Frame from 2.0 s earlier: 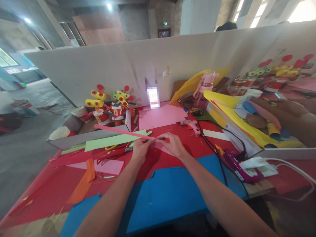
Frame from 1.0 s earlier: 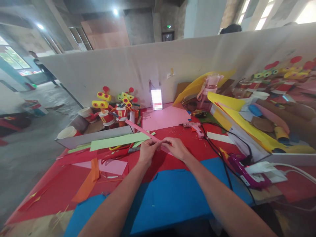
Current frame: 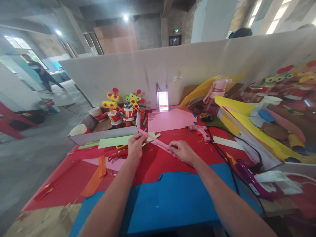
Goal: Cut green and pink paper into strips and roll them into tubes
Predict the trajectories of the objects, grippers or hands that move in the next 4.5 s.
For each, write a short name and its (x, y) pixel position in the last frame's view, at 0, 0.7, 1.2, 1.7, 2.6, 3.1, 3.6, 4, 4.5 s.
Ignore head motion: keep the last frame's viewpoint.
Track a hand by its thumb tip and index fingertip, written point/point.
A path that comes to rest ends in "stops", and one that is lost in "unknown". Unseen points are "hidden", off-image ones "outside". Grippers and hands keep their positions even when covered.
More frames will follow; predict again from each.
narrow folded pink paper strip: (162, 145) (169, 138) (165, 143) (163, 149) (164, 143) (163, 142) (158, 141) stops
left hand: (148, 134)/(146, 138) (166, 139)/(166, 141) (168, 141)/(166, 146) (143, 126)/(141, 128) (148, 134)/(147, 136) (165, 140)/(164, 146) (162, 138)/(160, 148) (159, 139)/(158, 145) (158, 138)/(156, 145)
right hand: (167, 148)/(170, 153) (168, 140)/(169, 144) (165, 146)/(168, 151) (166, 151)/(167, 155) (169, 145)/(170, 149) (163, 141)/(163, 150) (172, 135)/(174, 147) (172, 136)/(176, 147) (183, 129)/(184, 141)

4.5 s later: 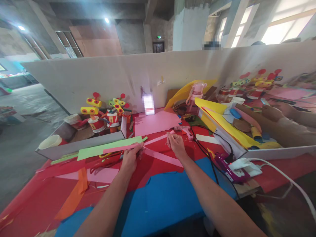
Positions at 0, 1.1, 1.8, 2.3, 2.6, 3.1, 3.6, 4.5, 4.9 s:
narrow folded pink paper strip: (143, 144) (160, 139) (189, 145) (162, 137) (157, 137) (148, 138) (103, 146) (112, 147) (112, 147)
pink paper strip: (162, 157) (162, 157) (162, 157) (162, 157) (162, 157) (162, 157) (162, 157) (155, 142) (158, 152)
left hand: (144, 143)/(143, 150) (140, 140)/(141, 147) (150, 145)/(149, 151) (136, 143)/(134, 148) (132, 143)/(129, 148) (123, 142)/(121, 147) (99, 147)/(97, 152) (146, 143)/(149, 141) (141, 157)/(146, 152)
right hand: (167, 131)/(169, 143) (161, 136)/(161, 147) (155, 142)/(156, 150) (169, 131)/(172, 140) (174, 128)/(178, 140) (179, 126)/(180, 136) (180, 127)/(180, 135) (162, 143)/(156, 139) (156, 156)/(152, 152)

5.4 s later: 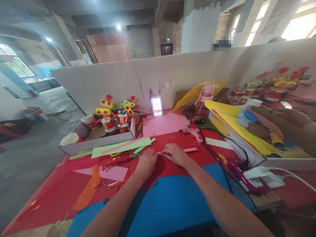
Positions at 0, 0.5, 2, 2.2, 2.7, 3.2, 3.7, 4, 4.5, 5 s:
pink paper strip: (165, 153) (168, 156) (171, 157) stops
left hand: (155, 157)/(156, 158) (156, 158)/(158, 159) (161, 156)/(161, 159) (160, 156)/(161, 159) (161, 155)/(161, 159) (161, 157)/(161, 158) (162, 156)/(163, 158) (166, 162)/(165, 164) (166, 159)/(165, 161) (151, 154)/(153, 157)
right hand: (161, 155)/(161, 155) (169, 156)/(168, 157) (174, 156)/(176, 157) (174, 156)/(176, 157) (174, 156)/(177, 157) (174, 154)/(174, 152) (168, 168)/(166, 161) (172, 167)/(166, 161) (173, 157)/(175, 158) (162, 158)/(163, 156)

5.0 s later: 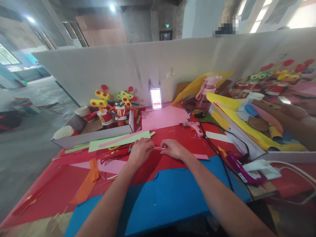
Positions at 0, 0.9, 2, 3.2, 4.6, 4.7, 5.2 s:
pink paper strip: (172, 151) (178, 153) (182, 156) (184, 157) (180, 154) (180, 154) (186, 159)
left hand: (151, 147)/(152, 150) (154, 146)/(157, 144) (155, 144)/(153, 143) (156, 144)/(156, 144) (151, 140)/(150, 143) (151, 140)/(150, 142) (156, 142)/(157, 144)
right hand: (161, 152)/(162, 150) (159, 152)/(159, 146) (156, 145)/(160, 154) stops

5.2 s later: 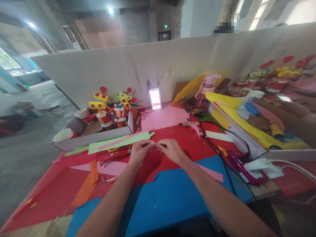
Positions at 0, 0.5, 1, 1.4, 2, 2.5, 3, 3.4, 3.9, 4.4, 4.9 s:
pink paper strip: (186, 160) (178, 153) (171, 149) (172, 149) (175, 152) (172, 152) (165, 148) (165, 147) (160, 145) (155, 142) (152, 141)
left hand: (156, 143)/(156, 145) (152, 141)/(152, 143) (153, 141)/(151, 147) (153, 141)/(152, 147) (157, 144)/(156, 146) (146, 139)/(145, 143) (153, 140)/(151, 146) (157, 143)/(156, 146) (157, 144)/(156, 147) (153, 141)/(151, 146) (153, 141)/(150, 146)

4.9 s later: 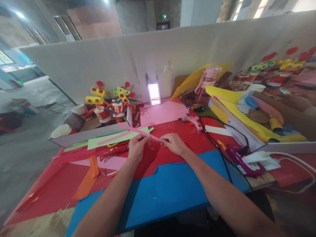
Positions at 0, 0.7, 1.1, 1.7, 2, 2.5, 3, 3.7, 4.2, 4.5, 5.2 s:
pink paper strip: (151, 136) (145, 135) (144, 135) (143, 135) (138, 134) (139, 134) (134, 135) (127, 135) (125, 136) (127, 135) (129, 135)
left hand: (152, 136)/(149, 141) (153, 136)/(151, 142) (154, 136)/(152, 142) (157, 139)/(157, 142) (155, 137)/(153, 141) (156, 137)/(155, 141) (154, 137)/(152, 141) (150, 134)/(149, 139) (149, 134)/(148, 138) (151, 135)/(149, 142) (154, 138)/(152, 143)
right hand: (159, 140)/(159, 145) (157, 141)/(156, 143) (157, 140)/(157, 144) (157, 139)/(159, 146) (156, 139)/(157, 144) (157, 139)/(159, 144) (156, 138)/(156, 141) (158, 136)/(161, 136) (158, 133)/(165, 137) (163, 131)/(164, 131) (155, 137)/(158, 142)

